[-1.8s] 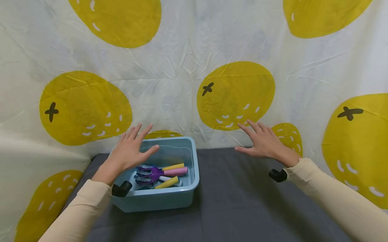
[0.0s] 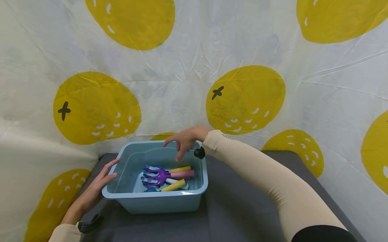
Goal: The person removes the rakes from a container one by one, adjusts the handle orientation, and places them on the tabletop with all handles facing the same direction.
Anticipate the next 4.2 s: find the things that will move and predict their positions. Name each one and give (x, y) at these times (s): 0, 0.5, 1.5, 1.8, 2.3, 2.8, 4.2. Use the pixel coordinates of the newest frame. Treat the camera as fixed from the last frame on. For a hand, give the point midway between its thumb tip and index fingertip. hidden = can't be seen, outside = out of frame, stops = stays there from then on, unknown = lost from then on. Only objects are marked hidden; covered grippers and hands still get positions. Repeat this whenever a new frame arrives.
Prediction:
purple rake with pink handle: (170, 175) (170, 175) (169, 174) (169, 173) (166, 170) (167, 150) (256, 147)

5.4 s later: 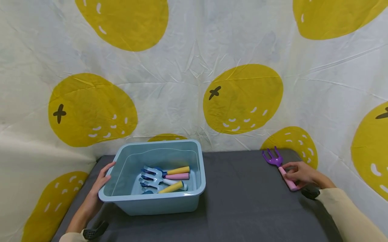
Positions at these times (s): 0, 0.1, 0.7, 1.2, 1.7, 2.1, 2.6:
right hand: (289, 173) (289, 172) (289, 172) (290, 167) (270, 144) (248, 134) (219, 128)

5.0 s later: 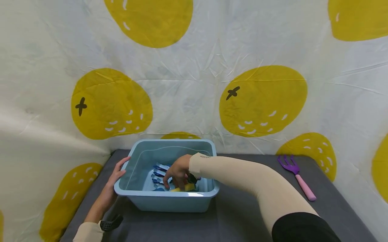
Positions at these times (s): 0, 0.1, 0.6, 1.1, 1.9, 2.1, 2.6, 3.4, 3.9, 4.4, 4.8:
blue rake with yellow handle: (171, 190) (171, 191) (170, 191) (171, 189) (170, 154) (180, 141) (221, 128) (270, 156) (280, 174) (282, 177) (282, 177)
right hand: (179, 192) (179, 192) (177, 192) (178, 191) (181, 156) (191, 145) (231, 134) (279, 162) (289, 180) (290, 183) (291, 183)

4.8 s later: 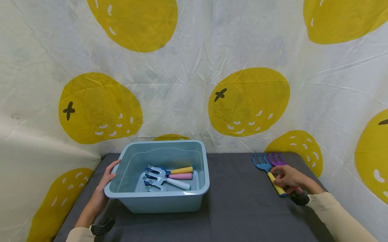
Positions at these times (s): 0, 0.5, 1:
right hand: (277, 179) (277, 179) (266, 164)

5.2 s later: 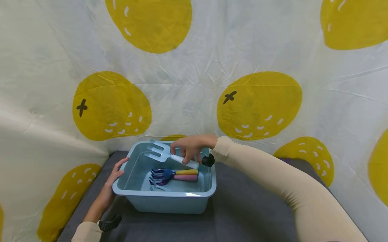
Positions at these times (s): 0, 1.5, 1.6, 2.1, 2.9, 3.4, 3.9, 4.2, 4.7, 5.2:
light blue rake: (172, 156) (271, 145) (274, 148) (275, 163) (274, 181) (273, 183) (274, 184) (274, 184) (269, 178) (269, 178)
right hand: (181, 161) (252, 154) (255, 157) (265, 170) (266, 183) (267, 185) (268, 186) (268, 185) (267, 176) (253, 159)

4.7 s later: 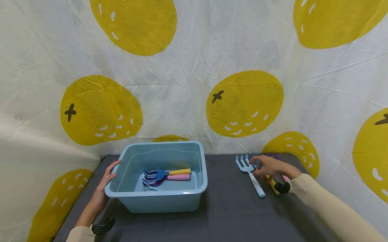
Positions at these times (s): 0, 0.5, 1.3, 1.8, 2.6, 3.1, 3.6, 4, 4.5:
right hand: (256, 171) (242, 156) (216, 142) (190, 145) (170, 171) (176, 177) (178, 178) (178, 178) (172, 171)

